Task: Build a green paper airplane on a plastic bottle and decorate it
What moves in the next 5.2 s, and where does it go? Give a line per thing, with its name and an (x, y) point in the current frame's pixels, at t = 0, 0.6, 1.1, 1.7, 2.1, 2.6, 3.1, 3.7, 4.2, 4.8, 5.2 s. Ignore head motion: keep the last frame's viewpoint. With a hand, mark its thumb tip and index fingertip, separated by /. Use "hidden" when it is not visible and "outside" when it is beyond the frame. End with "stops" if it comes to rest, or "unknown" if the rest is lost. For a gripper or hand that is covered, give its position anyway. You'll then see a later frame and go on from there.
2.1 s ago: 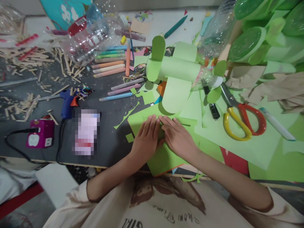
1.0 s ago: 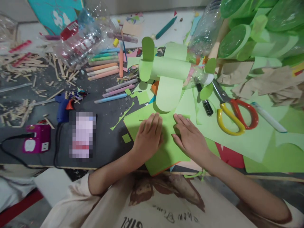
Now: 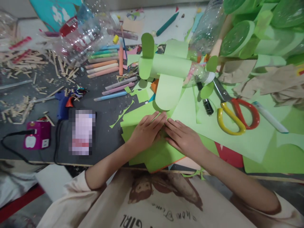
lime green paper sheet: (150, 130) (149, 130) (149, 130) (150, 132) (151, 134) (149, 136) (144, 101) (147, 93) (134, 89) (140, 104) (117, 106)
left hand: (157, 130)/(166, 118) (159, 130)/(168, 118) (158, 131)/(166, 113) (145, 134)/(149, 120) (128, 138)/(129, 121) (129, 135)/(133, 122) (119, 139)/(112, 117) (167, 156)/(168, 132) (113, 122)/(130, 110) (127, 110)/(127, 111) (110, 112)/(106, 112)
right hand: (165, 137)/(162, 129) (166, 137)/(161, 129) (168, 132)/(165, 126) (167, 130)/(167, 128) (166, 128)/(167, 125) (168, 117)/(165, 119) (173, 105)/(174, 107) (160, 120)/(161, 117) (166, 116)/(168, 118) (165, 112)/(170, 119) (219, 111)/(218, 105)

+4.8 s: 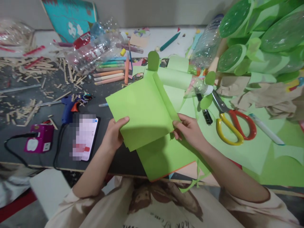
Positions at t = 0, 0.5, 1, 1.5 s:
lime green paper sheet: (143, 112) (122, 113) (119, 119) (114, 119)
scissors with red and yellow handles: (228, 116) (228, 116) (227, 115) (246, 142)
left hand: (131, 117)/(130, 118) (115, 119)/(111, 118) (104, 123)/(105, 120) (85, 127)/(96, 125)
right hand: (167, 120)/(171, 127) (219, 121)/(217, 116) (224, 122)/(225, 107) (220, 149)/(223, 144)

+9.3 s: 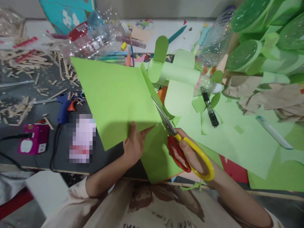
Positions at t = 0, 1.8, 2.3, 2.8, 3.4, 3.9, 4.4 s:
lime green paper sheet: (119, 100) hidden (127, 88) (151, 94) (159, 98) (204, 65) (201, 56)
scissors with red and yellow handles: (178, 138) (219, 137) stops
narrow folded green paper strip: (151, 89) hidden (154, 131) (153, 125) (157, 122) (181, 98) (188, 94)
right hand: (177, 139)/(169, 144) (160, 129)/(163, 118) (154, 126)/(163, 131) (166, 115)/(168, 122) (163, 124)/(167, 130) (213, 84)/(225, 56) (201, 84)/(207, 77)

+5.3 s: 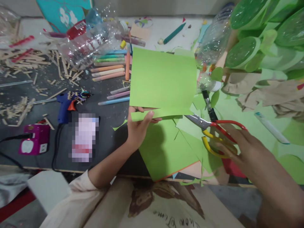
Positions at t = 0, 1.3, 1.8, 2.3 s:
lime green paper sheet: (163, 82) (166, 83) (153, 81) (162, 84)
left hand: (157, 110)/(143, 112) (160, 115)/(158, 109) (151, 111)/(147, 102) (164, 119)/(163, 114)

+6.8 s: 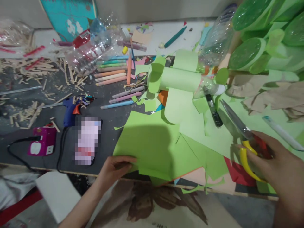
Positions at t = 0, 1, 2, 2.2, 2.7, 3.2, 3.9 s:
plastic bottle airplane with green paper wings: (181, 80) (181, 80) (175, 91) (175, 92) (173, 92) (173, 92) (177, 92)
left hand: (135, 167)/(137, 163) (145, 142)/(152, 136) (150, 115)/(156, 117) (149, 122)/(159, 122) (156, 119)/(163, 108) (144, 109)/(149, 104) (139, 103)/(140, 89)

